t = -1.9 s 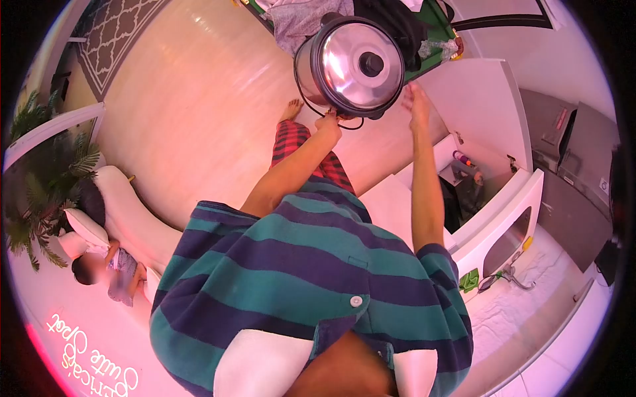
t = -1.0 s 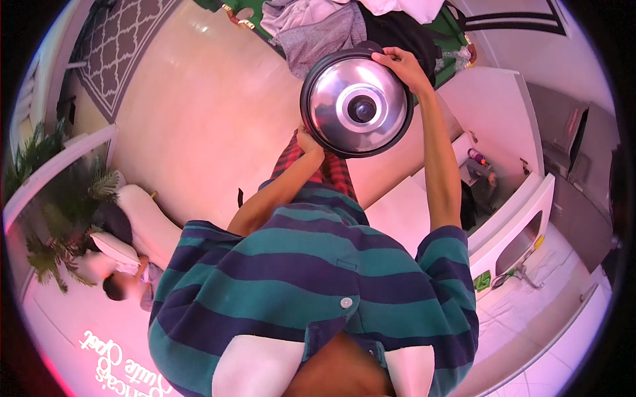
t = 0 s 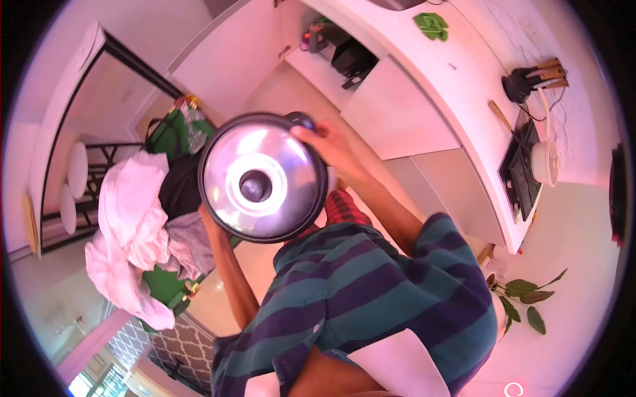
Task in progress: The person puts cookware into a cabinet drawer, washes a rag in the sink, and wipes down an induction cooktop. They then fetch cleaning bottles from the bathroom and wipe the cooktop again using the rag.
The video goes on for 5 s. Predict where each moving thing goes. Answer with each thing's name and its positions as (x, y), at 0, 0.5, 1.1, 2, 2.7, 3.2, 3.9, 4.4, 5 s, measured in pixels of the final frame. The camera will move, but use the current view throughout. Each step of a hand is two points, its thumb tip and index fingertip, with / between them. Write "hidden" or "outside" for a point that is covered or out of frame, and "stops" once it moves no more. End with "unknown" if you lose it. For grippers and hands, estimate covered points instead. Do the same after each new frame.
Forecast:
steel rice cooker with lid: (262, 179) (478, 84) (488, 83) stops
white cabinet door: (397, 114) (397, 114) (397, 114) (396, 116) (389, 161) (405, 157) (414, 151) (414, 129) (450, 116)
left hand: (215, 193)/(222, 189) (455, 32)/(450, 36) (481, 37)/(476, 40) (375, 84)/(386, 69) (353, 199)/(369, 176) (357, 195)/(372, 170) (351, 183)/(371, 160) (363, 119)/(374, 96) (457, 156)/(456, 150)
right hand: (297, 132)/(305, 133) (531, 122)/(517, 119) (528, 118)/(516, 120) (422, 127)/(435, 108) (413, 174)/(422, 155) (513, 307)/(504, 301) (560, 290)/(553, 309) (498, 198)/(490, 192) (550, 125)/(544, 117)

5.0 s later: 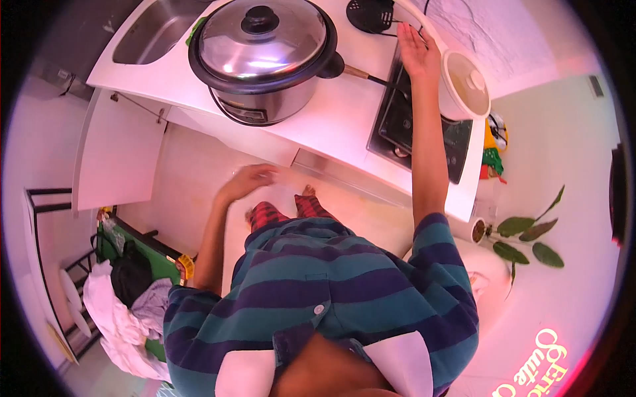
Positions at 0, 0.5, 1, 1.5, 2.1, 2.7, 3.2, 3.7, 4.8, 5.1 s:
white lidded saucepan: (463, 85) (457, 93) (468, 95) (487, 101) (497, 109) (495, 94) stops
black spoon with wooden handle: (370, 77) (370, 77) (377, 62) (354, 46) (301, 3) stops
black power cord with plug: hidden outside outside outside outside outside (496, 20) outside outside outside
black utensil stand: (372, 12) (372, 12) (372, 12) (372, 12) (372, 12) (372, 12) (372, 12) (372, 12) (372, 12) (354, 59)
left hand: (269, 177)/(272, 166) (362, 101)/(367, 80) (368, 64)/(367, 57) (350, 48)/(346, 42) (400, 90)/(382, 99) outside (494, 24)/(490, 19) outside outside outside
right hand: (423, 33)/(410, 27) (412, 24)/(407, 21) (450, 124)/(451, 129) (494, 154)/(494, 153) (497, 142)/(497, 142) (495, 131)/(493, 128) (494, 134)/(498, 122) (470, 95)/(495, 71) (422, 102)/(425, 81) (392, 126)/(381, 111)

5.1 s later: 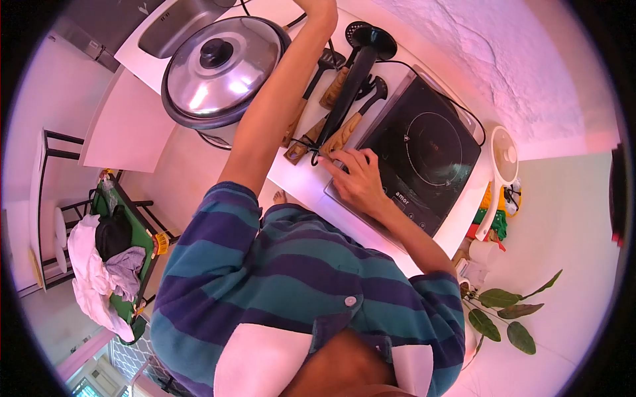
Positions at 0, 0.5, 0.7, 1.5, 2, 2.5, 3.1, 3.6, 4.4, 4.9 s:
black induction cooktop: (415, 161) (415, 161) (415, 161) (415, 161) (415, 161) (415, 161) (415, 161) (417, 165) (445, 219) (232, 338)
black power cord with plug: (296, 20) (292, 10) (286, 13) (331, 20) hidden hidden (392, 73) (354, 88) hidden hidden
black utensil stand: (348, 91) (359, 78) (386, 49) (398, 2) (411, 28) (424, 60) stops
black skimmer with wooden handle: (346, 64) (346, 64) (346, 64) (346, 64) (346, 64) (353, 57) (360, 51) stops
right hand: (341, 178)/(324, 161) (342, 133)/(334, 126) (387, 74)/(388, 65) outside unknown

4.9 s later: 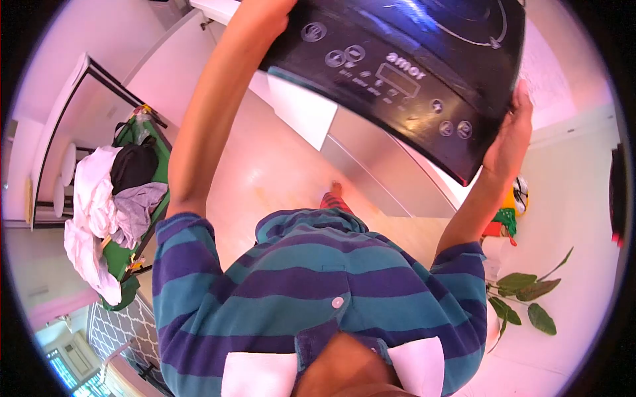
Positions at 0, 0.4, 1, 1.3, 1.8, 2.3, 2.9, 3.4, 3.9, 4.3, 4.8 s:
steel rice cooker with lid: (340, 13) (340, 13) (340, 13) (340, 13) (340, 11) (381, 9) stops
black spoon with wooden handle: (361, 8) (361, 8) (361, 8) (361, 8) (361, 8) (361, 8) (361, 8) (363, 10) outside (381, 10) (381, 10)
black induction cooktop: (407, 60) (229, 30) (224, 30) (236, 21) (252, 23) (251, 21) (271, 16) (278, 22) (278, 22) (275, 12) (315, 6)
black power cord with plug: hidden hidden hidden (198, 11) (206, 5) (206, 2) outside outside outside outside outside
green cloth: hidden hidden outside outside outside outside (333, 23) (327, 30) stops
left hand: outside (142, 40)/(153, 40) (175, 28)/(181, 32) (197, 14)/(200, 19) (214, 8)/(215, 11) (215, 5)/(216, 8) outside outside/(245, 0) outside outside outside
right hand: (524, 83)/(504, 69) (291, 3)/(298, 6) (250, 14)/(262, 18) (254, 10)/(267, 15) (302, 23)/(299, 24) (302, 5)/outside (336, 21)/(342, 19) (342, 7)/(353, 3) outside (304, 0)/(298, 15) outside/(348, 15)

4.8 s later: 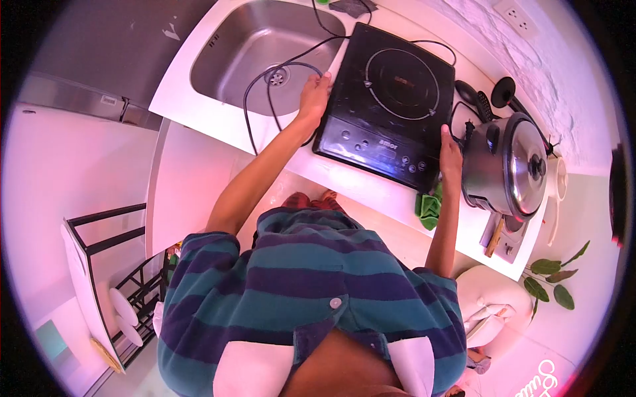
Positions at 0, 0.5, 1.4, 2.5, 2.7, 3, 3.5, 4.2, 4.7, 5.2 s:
black induction cooktop: (388, 105) (388, 101) (392, 92) stops
black power cord with plug: (283, 67) (224, 130) (233, 132) (194, 135) (183, 144) (211, 138) (203, 141) (283, 109) (271, 84) (271, 84)
left hand: (325, 73)/(326, 78) (182, 93)/(189, 95) (180, 130)/(186, 130) (171, 134)/(178, 133) (155, 155)/(160, 152) (175, 179)/(177, 174) (160, 182)/(160, 178) (195, 156)/(205, 155) (175, 118)/(182, 126) outside/(286, 2)
right hand: (445, 127)/(448, 137) (366, 100)/(380, 87) (220, 96)/(221, 84) (174, 137)/(171, 125) (179, 150)/(183, 145) (248, 96)/(251, 94) (258, 76)/(264, 76) (196, 162)/(199, 158) (281, 36)/(282, 32) outside

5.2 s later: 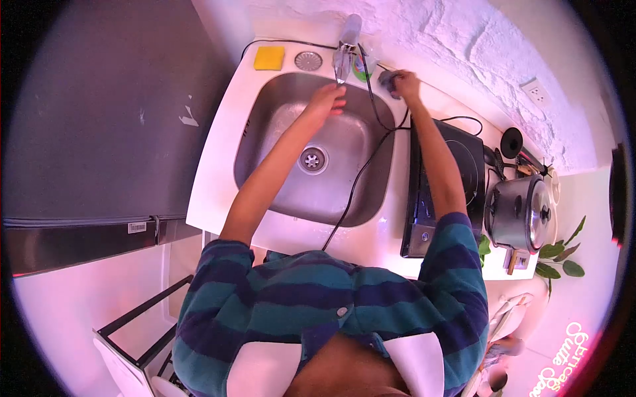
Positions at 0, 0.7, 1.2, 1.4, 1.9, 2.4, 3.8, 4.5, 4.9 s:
gray rag: (391, 81) (320, 116) (321, 123) (319, 131) (328, 123) (328, 102) (324, 120) (321, 136) (340, 132)
green dish soap bottle: (363, 67) (363, 67) (363, 67) (363, 67) (363, 67) (363, 67) (363, 67) (385, 52) (375, 115)
left hand: (342, 88)/(338, 87) (321, 99)/(315, 89) (318, 124)/(313, 111) (313, 121)/(310, 118) (328, 111)/(328, 108) (326, 73)/(325, 77) (325, 101)/(323, 105) (305, 102)/(312, 103) (321, 106)/(343, 112)
right hand: (395, 77)/(396, 73) (321, 105)/(321, 99) (318, 115)/(320, 108) (319, 103)/(317, 98) (340, 90)/(336, 85) (335, 108)/(331, 85) (315, 138)/(321, 125) (378, 62)/(390, 45) (396, 110)/(380, 103)

